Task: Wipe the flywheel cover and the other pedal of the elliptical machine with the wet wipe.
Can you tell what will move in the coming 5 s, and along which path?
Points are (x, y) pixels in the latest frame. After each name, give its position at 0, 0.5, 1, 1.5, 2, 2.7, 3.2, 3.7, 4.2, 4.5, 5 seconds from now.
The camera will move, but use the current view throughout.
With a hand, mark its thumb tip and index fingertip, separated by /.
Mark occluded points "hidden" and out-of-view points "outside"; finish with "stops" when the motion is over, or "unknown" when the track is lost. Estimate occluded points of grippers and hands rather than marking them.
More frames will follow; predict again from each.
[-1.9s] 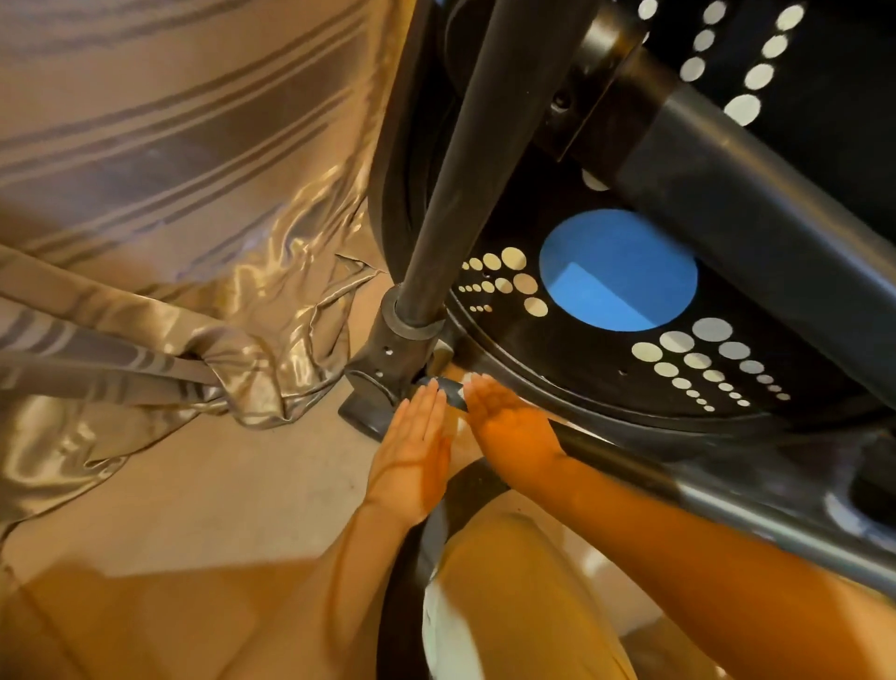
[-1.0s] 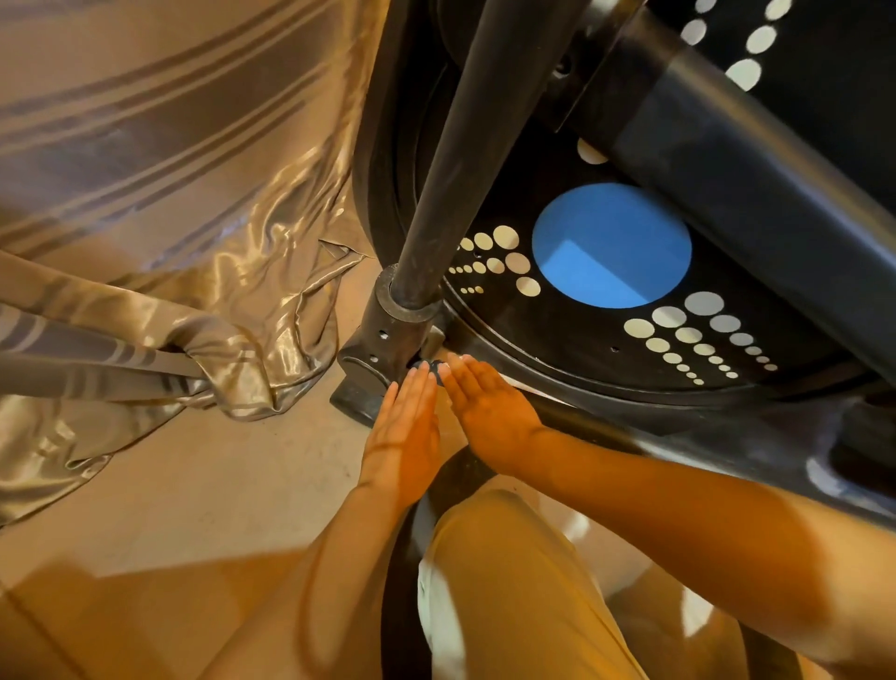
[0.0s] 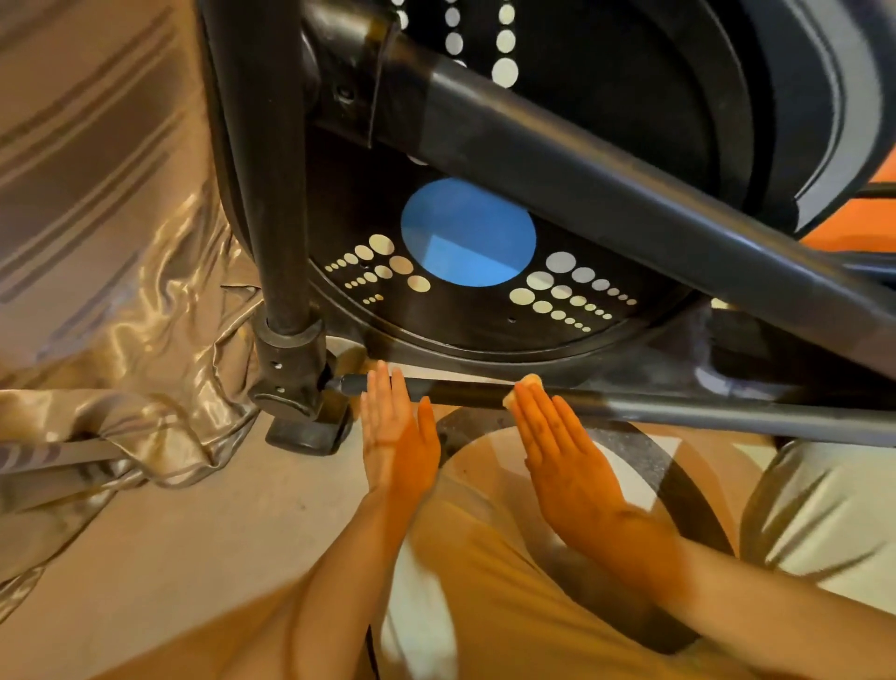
white wet wipe: (524, 387) (491, 370) (539, 395) (643, 380) (548, 379) (650, 396) (621, 380) (756, 389) outside (746, 391) outside
left hand: (424, 392)/(394, 365) (441, 390)/(403, 361) (440, 394)/(402, 363) (439, 393)/(402, 363) (481, 402)/(461, 369) (523, 400)/(505, 373) (533, 400)/(510, 376) (530, 401)/(510, 376) (611, 417)/(590, 375) (664, 414)/(632, 380) (650, 412)/(633, 380)
right hand: (524, 445)/(519, 391) (461, 427)/(459, 372) (558, 465)/(530, 418) (573, 405)/(586, 380) (562, 451)/(545, 389) (668, 468)/(653, 413) (569, 444)/(597, 397) (680, 431)/(734, 388) (851, 432)/outside (678, 458)/(716, 400) outside

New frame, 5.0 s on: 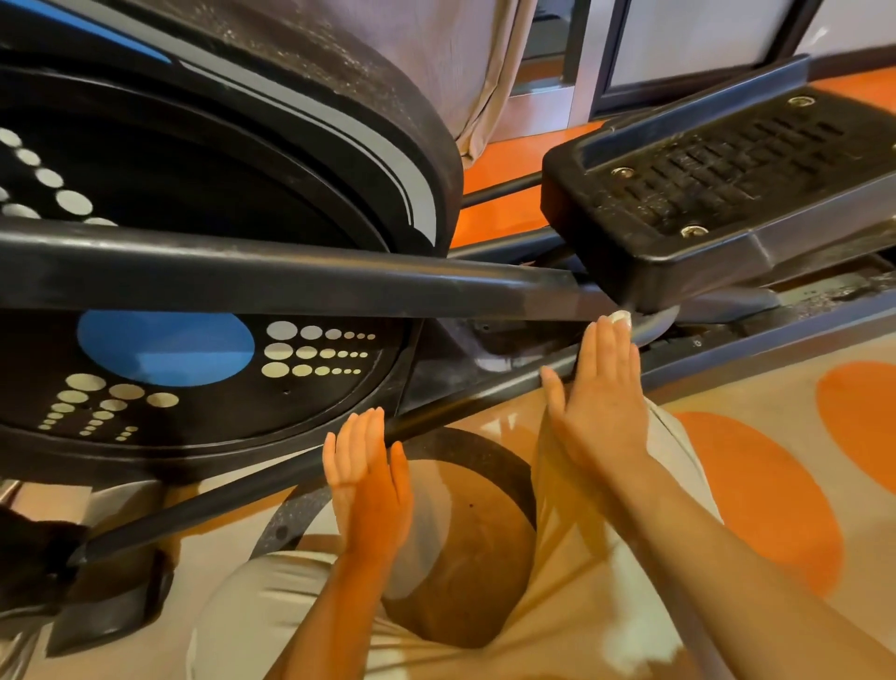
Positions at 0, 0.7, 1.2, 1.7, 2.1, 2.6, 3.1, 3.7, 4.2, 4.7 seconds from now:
white wet wipe: (619, 320) (631, 316) (527, 356) (512, 375) (385, 188) (217, 5) outside outside outside outside
left hand: (389, 435)/(376, 410) (392, 433)/(376, 414) (401, 431)/(382, 409) (401, 365)/(393, 347) (323, 230)/(303, 186) (203, 55)/outside outside outside unknown
right hand: (544, 362)/(589, 320) (576, 357)/(606, 315) (541, 414)/(516, 357) (525, 379)/(499, 373) (386, 185)/(351, 181) outside (233, 14)/outside outside outside outside

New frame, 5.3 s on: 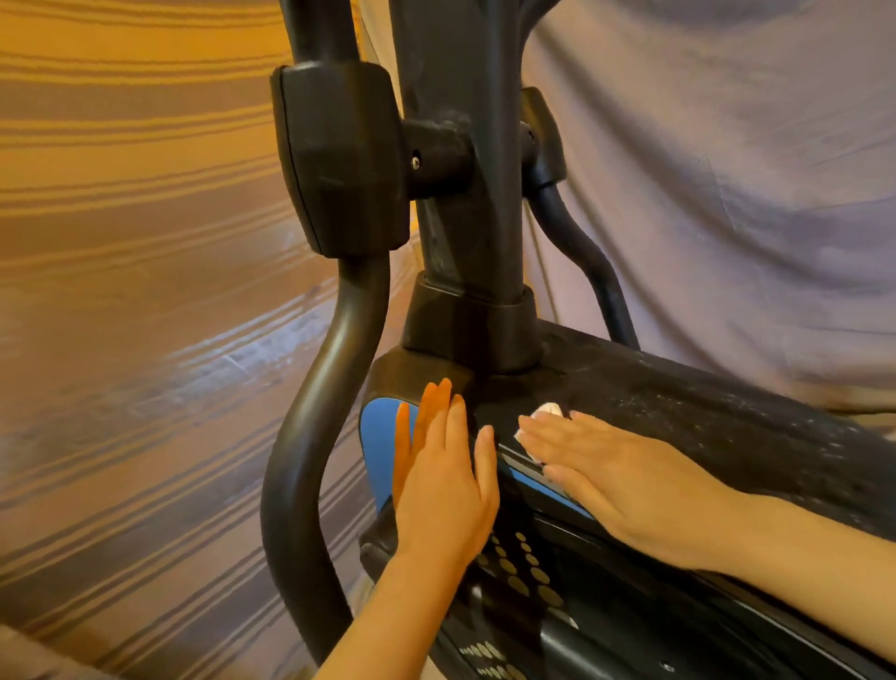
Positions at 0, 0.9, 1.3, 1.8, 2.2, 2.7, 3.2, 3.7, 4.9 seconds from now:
white wet wipe: (542, 418) (552, 368) (562, 428) (595, 453) (604, 427) (626, 426) (650, 443) (734, 511) (795, 525)
left hand: (486, 422)/(463, 383) (495, 412)/(492, 387) (499, 413)/(497, 386) (512, 427)/(499, 391) (544, 406)/(545, 378) (553, 420)/(558, 395) (554, 424)/(558, 402) stops
right hand: (543, 466)/(505, 416) (493, 424)/(520, 372) (526, 515)/(543, 440) (556, 542)/(576, 465) (557, 509)/(585, 441) (578, 492)/(608, 433) (605, 516)/(628, 446) (704, 606)/(713, 515) (721, 590)/(768, 520)

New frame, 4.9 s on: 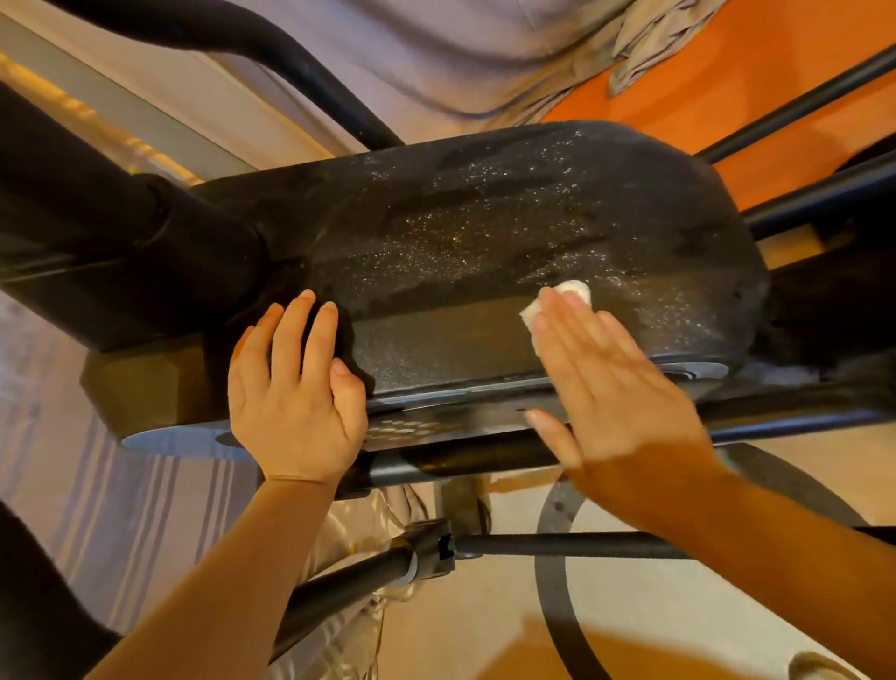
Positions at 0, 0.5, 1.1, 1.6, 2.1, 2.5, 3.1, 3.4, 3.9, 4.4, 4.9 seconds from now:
white wet wipe: (560, 300) (519, 311) (466, 341) (711, 294) (610, 275) (615, 302) (593, 239) (586, 235) (514, 226) (569, 220) (583, 210)
right hand: (528, 395)/(542, 305) (487, 408)/(498, 324) (448, 432)/(444, 359) (648, 375)/(696, 284) (564, 376)/(592, 279) (564, 391)/(589, 305) (528, 325)/(555, 241) (540, 315)/(560, 240) (475, 316)/(482, 239) (528, 315)/(540, 237) (568, 291)/(565, 222)

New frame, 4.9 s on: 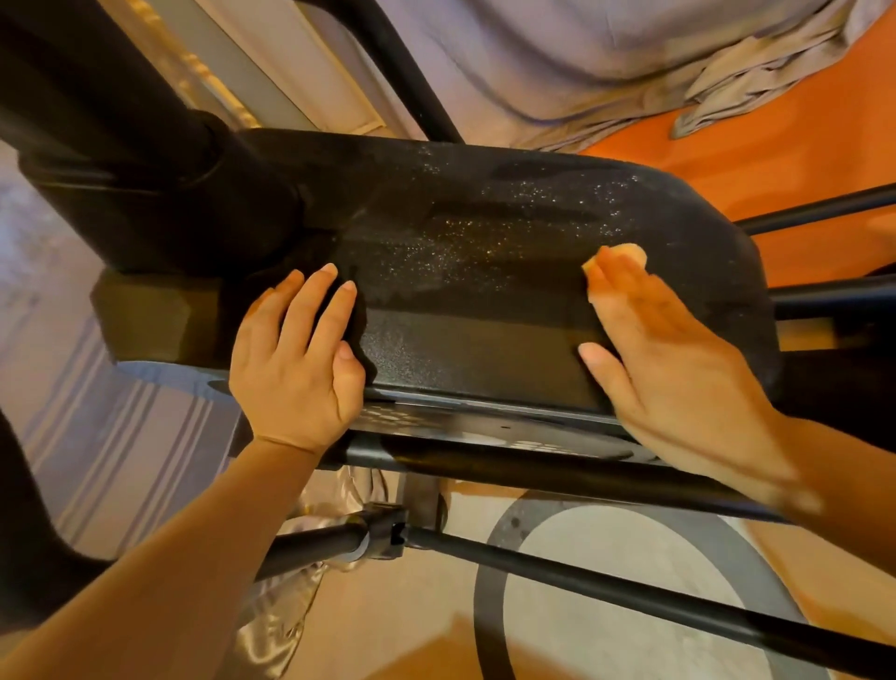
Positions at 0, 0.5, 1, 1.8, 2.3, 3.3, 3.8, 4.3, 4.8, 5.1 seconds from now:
white wet wipe: (620, 259) (472, 288) (580, 307) (468, 292) (479, 308) (346, 232) (304, 266) (391, 240) (342, 214) (476, 244)
left hand: (342, 326)/(341, 279) (342, 324)/(343, 278) (351, 338)/(285, 296) (393, 343)/(313, 343) (397, 342)/(310, 344) (400, 340)/(317, 340) (401, 340)/(321, 339) (398, 343)/(319, 340) (399, 341)/(316, 339) (397, 339)/(314, 335)
right hand: (584, 334)/(599, 265) (481, 376)/(456, 306) (612, 389)/(569, 323) (530, 355)/(463, 315) (548, 369)/(477, 342) (374, 279)/(330, 254) (350, 301)/(295, 287) (427, 292)/(363, 255) (343, 275)/(300, 221) (500, 283)/(449, 260)

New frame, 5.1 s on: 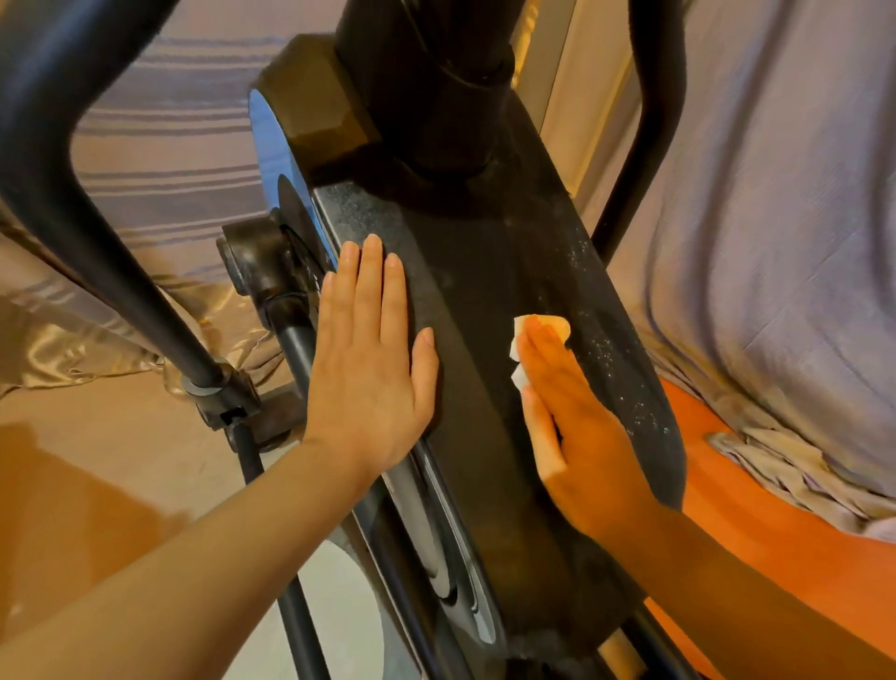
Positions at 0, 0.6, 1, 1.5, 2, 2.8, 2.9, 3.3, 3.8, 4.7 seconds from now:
white wet wipe: (540, 335) (530, 284) (511, 178) (538, 223) (573, 267) (569, 290) (588, 346) (583, 310) (601, 399) (607, 388)
left hand: (423, 317)/(384, 245) (449, 260)/(414, 199) (453, 263)/(418, 200) (452, 269)/(426, 206) (456, 273)/(434, 211) (461, 281)/(446, 220) (464, 282)/(449, 221) (466, 284)/(449, 222) (469, 286)/(452, 222) (471, 289)/(457, 225)
right hand: (520, 375)/(512, 320) (510, 330)/(506, 277) (472, 218)/(484, 165) (514, 264)/(515, 210) (529, 320)/(552, 266) (530, 340)/(548, 290) (556, 396)/(564, 343) (538, 348)/(552, 299) (560, 443)/(566, 397) (560, 425)/(572, 381)

